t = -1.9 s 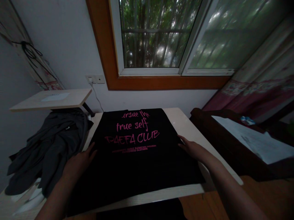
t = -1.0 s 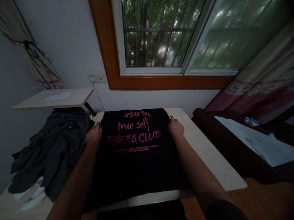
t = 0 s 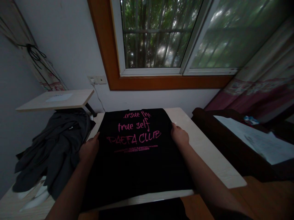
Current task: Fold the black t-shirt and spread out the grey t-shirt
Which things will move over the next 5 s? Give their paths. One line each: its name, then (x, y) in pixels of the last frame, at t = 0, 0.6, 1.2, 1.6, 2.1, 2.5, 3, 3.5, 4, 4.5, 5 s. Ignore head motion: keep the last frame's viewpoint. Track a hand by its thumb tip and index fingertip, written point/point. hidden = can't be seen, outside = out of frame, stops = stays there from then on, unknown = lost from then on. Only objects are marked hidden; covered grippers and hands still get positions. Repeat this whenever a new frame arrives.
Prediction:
left hand: (98, 140)/(98, 133) (93, 152)/(94, 143) (95, 147)/(97, 140) (110, 132)/(111, 127) (117, 125)/(116, 120) (106, 127)/(105, 124) (104, 130)/(102, 127) (102, 137)/(100, 134) (120, 131)/(119, 124) (130, 132)/(129, 124) (131, 136)/(129, 126)
right hand: (173, 128)/(173, 124) (177, 136)/(175, 130) (178, 135)/(175, 128) (169, 125)/(168, 121) (163, 119)/(165, 116) (168, 120)/(169, 117) (169, 124)/(170, 118) (174, 131)/(171, 124) (161, 124)/(160, 119) (145, 129)/(145, 121) (145, 130)/(145, 122)

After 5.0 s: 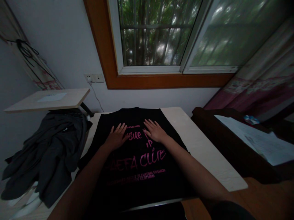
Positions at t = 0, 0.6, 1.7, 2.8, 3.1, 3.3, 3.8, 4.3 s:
left hand: (129, 137)/(128, 126) (128, 140)/(126, 130) (122, 147)/(122, 135) (122, 148)/(122, 136) (122, 148)/(123, 136) (122, 148)/(122, 136) (122, 148)/(122, 136) (104, 142)/(105, 135)

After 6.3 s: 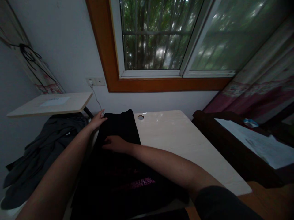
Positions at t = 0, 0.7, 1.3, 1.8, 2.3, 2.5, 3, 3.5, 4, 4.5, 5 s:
black t-shirt with pink lettering: (119, 166) (116, 166) (117, 165) (118, 166) (121, 163) (125, 159) (127, 156) (127, 156) (127, 151) (129, 154) (129, 158)
right hand: (102, 148)/(104, 145) (101, 153)/(98, 151) (111, 143)/(106, 142) (132, 137)/(131, 129) (137, 135)/(134, 134) (139, 129)/(137, 129) (139, 125)/(138, 121) (142, 130)/(140, 128) (142, 122)/(141, 120) (154, 139)/(151, 132) (162, 145)/(159, 136)

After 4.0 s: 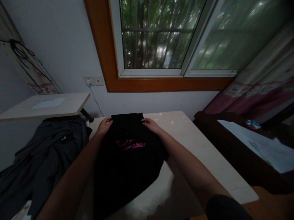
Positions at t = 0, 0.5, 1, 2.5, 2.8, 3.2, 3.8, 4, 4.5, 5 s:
black t-shirt with pink lettering: (127, 155) (129, 159) (130, 165) (128, 163) (130, 166) (129, 170) (126, 173) (124, 172) (123, 170) (127, 169)
left hand: (112, 121)/(112, 118) (109, 149)/(104, 136) (101, 163)/(100, 147) (141, 193)/(142, 192) (142, 211)/(145, 212) (144, 215)/(146, 219) (132, 162)/(125, 144) (118, 162)/(109, 137) (102, 172)/(109, 160) (99, 189)/(105, 178)
right hand: (142, 124)/(141, 121) (156, 143)/(153, 135) (165, 151)/(161, 140) (167, 149)/(165, 150) (169, 151)/(167, 153) (168, 163)/(165, 164) (157, 185)/(144, 170) (151, 154)/(148, 148) (144, 150)/(145, 138) (151, 150)/(148, 141)

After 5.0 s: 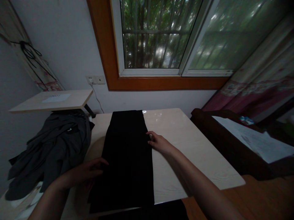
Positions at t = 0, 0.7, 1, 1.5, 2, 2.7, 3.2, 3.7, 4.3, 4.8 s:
black t-shirt with pink lettering: (127, 157) (126, 156) (127, 149) (130, 145) (131, 144) (131, 139) (131, 139) (134, 140) stops
left hand: (101, 172)/(107, 165) (113, 131)/(114, 127) (115, 127)/(115, 122) (116, 124)/(116, 119) (116, 133)/(117, 127) (114, 136)/(117, 133) (107, 156)/(118, 147) (109, 157)/(119, 152) (116, 162)/(118, 164) (121, 171)/(120, 173)
right hand: (149, 142)/(146, 134) (145, 130)/(141, 125) (145, 123)/(141, 120) (144, 122)/(143, 115) (148, 131)/(145, 129) (140, 145)/(140, 141) (153, 155)/(149, 153) (165, 158)/(162, 156) (168, 158)/(162, 157) (165, 155)/(168, 159)

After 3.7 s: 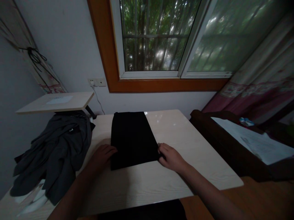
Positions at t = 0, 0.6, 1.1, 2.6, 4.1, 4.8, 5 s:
black t-shirt with pink lettering: (133, 140) (134, 141) (134, 141) (133, 140) (134, 140) (135, 146) (135, 146)
left hand: (108, 157)/(118, 152) (115, 162)/(117, 164) (120, 170)/(119, 172) (115, 125)/(114, 128) (111, 151)/(119, 150) (111, 159)/(116, 160) (111, 159)/(116, 160)
right hand: (163, 158)/(160, 156) (166, 159)/(160, 158) (163, 155)/(166, 159) (145, 148)/(142, 144) (154, 139)/(152, 135) (158, 152)/(156, 152) (156, 151)/(156, 150)

